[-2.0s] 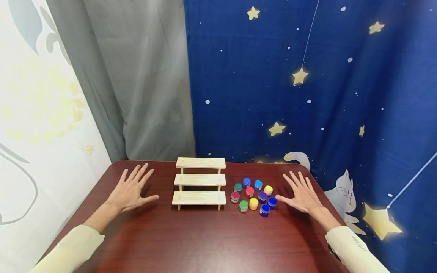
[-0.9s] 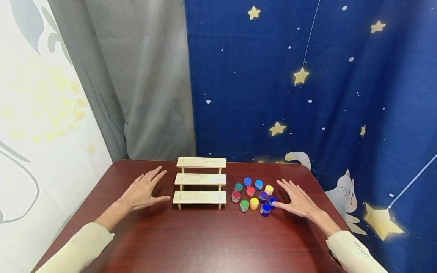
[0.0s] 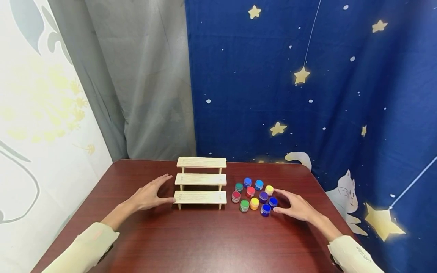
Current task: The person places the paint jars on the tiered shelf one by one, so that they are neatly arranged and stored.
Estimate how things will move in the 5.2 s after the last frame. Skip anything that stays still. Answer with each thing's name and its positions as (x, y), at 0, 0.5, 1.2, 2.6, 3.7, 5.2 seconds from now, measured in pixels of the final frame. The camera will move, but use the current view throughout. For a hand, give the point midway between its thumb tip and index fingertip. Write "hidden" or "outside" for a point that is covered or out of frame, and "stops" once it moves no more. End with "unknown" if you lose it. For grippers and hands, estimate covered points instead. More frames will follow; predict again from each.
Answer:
dark blue paint jar: (273, 203) (273, 203) (273, 203) (276, 200) (258, 187) (225, 169)
left hand: (169, 188) (171, 191) (173, 195) stops
right hand: (271, 201) (269, 203) (269, 203) (271, 200) (254, 187) (220, 169)

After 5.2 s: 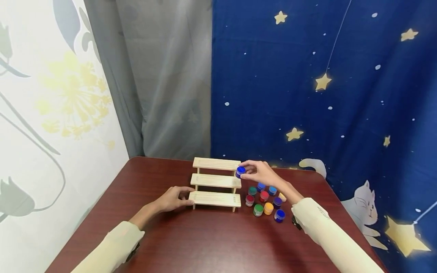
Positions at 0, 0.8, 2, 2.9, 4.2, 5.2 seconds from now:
dark blue paint jar: (241, 172) (224, 163) (202, 159) stops
right hand: (236, 172) (218, 162) (197, 157) (197, 156) (216, 163) (233, 168)

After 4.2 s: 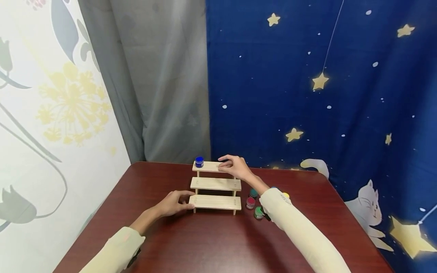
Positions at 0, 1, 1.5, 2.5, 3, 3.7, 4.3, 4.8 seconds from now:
right hand: (214, 165) (231, 170) (241, 176) (259, 190) (270, 197) (279, 207) (279, 214) (277, 217)

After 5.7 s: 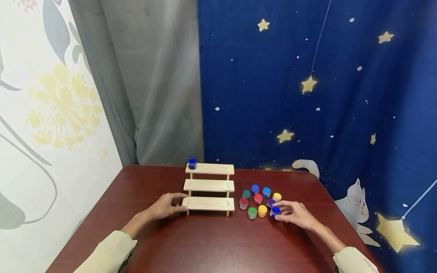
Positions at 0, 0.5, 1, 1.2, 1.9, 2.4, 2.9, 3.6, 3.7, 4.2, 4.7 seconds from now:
dark blue paint jar: (275, 212) (272, 203) (264, 193) (261, 190) (246, 181) (238, 177) (231, 173) (220, 170) (217, 169) (208, 167) (205, 164)
right hand: (271, 212) (267, 202) (258, 193) (255, 190) (241, 180) (233, 176) (226, 173) (215, 169) (213, 168) (203, 166) (200, 164)

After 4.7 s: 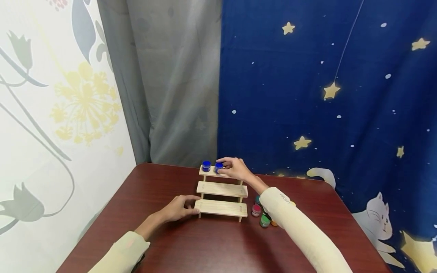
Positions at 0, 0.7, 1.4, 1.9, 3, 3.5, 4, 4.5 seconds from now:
right hand: (214, 167) (212, 167) (217, 168) (224, 171) (241, 179) (251, 183) (260, 192) (270, 201)

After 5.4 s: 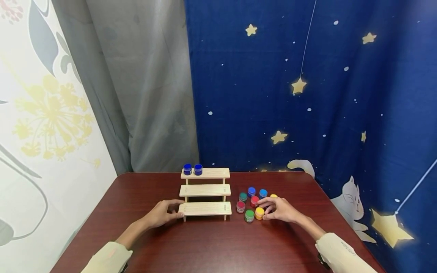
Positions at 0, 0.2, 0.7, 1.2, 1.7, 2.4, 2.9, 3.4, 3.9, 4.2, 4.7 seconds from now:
golden yellow paint jar: (259, 213) (260, 215) (260, 216) (261, 220) (261, 220) (257, 207) (248, 194) (237, 184) (229, 176) (225, 172) (216, 169)
right hand: (257, 211) (257, 213) (257, 217) (258, 221) (258, 221) (253, 207) (243, 195) (233, 184) (225, 176) (221, 172) (213, 170)

